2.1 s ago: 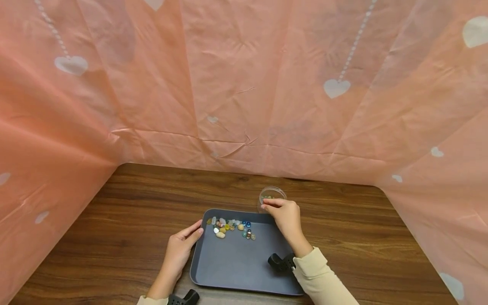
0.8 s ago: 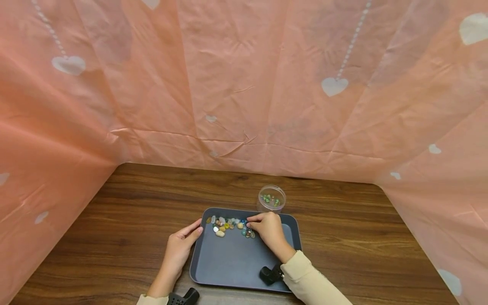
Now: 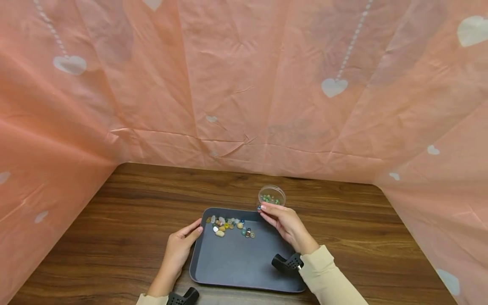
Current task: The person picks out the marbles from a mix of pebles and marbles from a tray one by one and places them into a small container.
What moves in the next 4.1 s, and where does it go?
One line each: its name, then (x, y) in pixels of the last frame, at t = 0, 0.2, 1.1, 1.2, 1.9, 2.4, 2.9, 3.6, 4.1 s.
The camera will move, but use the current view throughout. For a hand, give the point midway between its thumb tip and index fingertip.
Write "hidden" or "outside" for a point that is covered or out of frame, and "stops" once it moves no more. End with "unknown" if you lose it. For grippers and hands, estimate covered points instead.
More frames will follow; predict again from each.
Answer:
blue glass marble: (259, 208) (263, 200) (269, 196) (269, 196) hidden hidden hidden hidden hidden
right hand: (268, 205) (271, 200) (272, 195) (272, 195) (271, 196) (252, 212) (246, 219) (245, 222) (250, 214)

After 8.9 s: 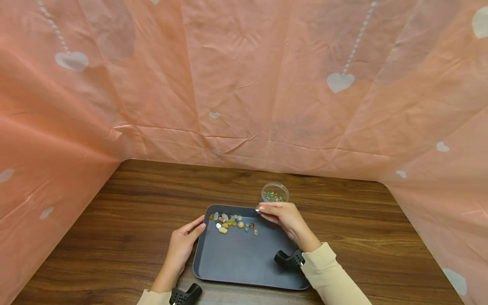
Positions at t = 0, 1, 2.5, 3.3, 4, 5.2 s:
black and white marble: (258, 210) (276, 196) hidden hidden hidden hidden
reddish brown marble: (252, 225) (252, 225) (252, 225) (251, 226) (259, 204) hidden
right hand: (264, 208) (279, 195) (259, 217) (253, 227) (266, 202) unknown

